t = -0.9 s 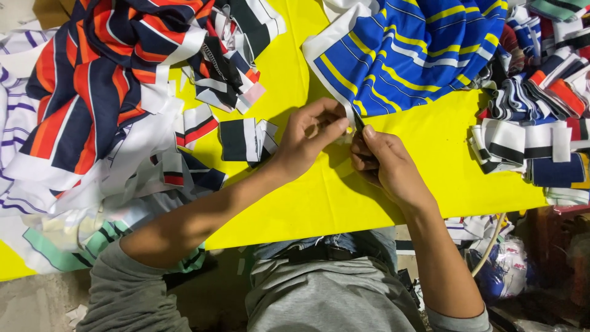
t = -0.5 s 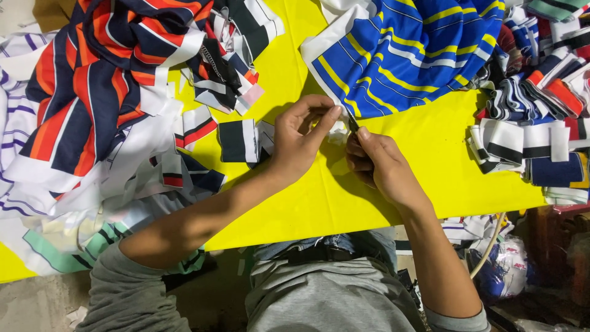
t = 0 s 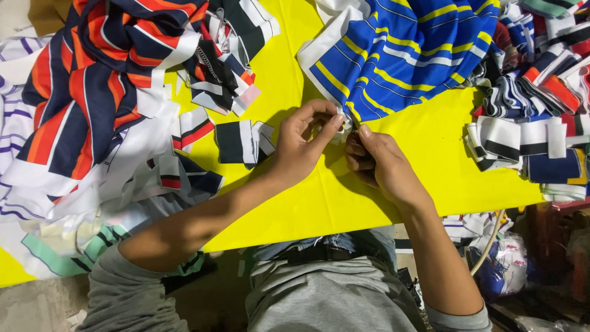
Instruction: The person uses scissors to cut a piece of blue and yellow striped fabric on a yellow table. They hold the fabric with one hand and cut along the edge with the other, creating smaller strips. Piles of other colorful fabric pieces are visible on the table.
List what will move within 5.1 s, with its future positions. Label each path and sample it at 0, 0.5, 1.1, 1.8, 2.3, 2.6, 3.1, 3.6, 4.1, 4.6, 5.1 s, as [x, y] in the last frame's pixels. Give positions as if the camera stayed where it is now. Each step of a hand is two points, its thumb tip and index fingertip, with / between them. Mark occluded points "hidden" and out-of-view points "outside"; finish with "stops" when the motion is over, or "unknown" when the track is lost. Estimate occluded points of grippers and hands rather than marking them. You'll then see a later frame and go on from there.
left hand: [340, 122]/[339, 116] [336, 118]/[339, 115] [334, 119]/[334, 116] [343, 124]/[339, 126] [346, 123]/[342, 128] [345, 123]/[342, 126] [340, 116]/[339, 117] [340, 120]/[341, 117] [342, 121]/[341, 120] [344, 123]/[342, 123] [348, 127]/[346, 127]

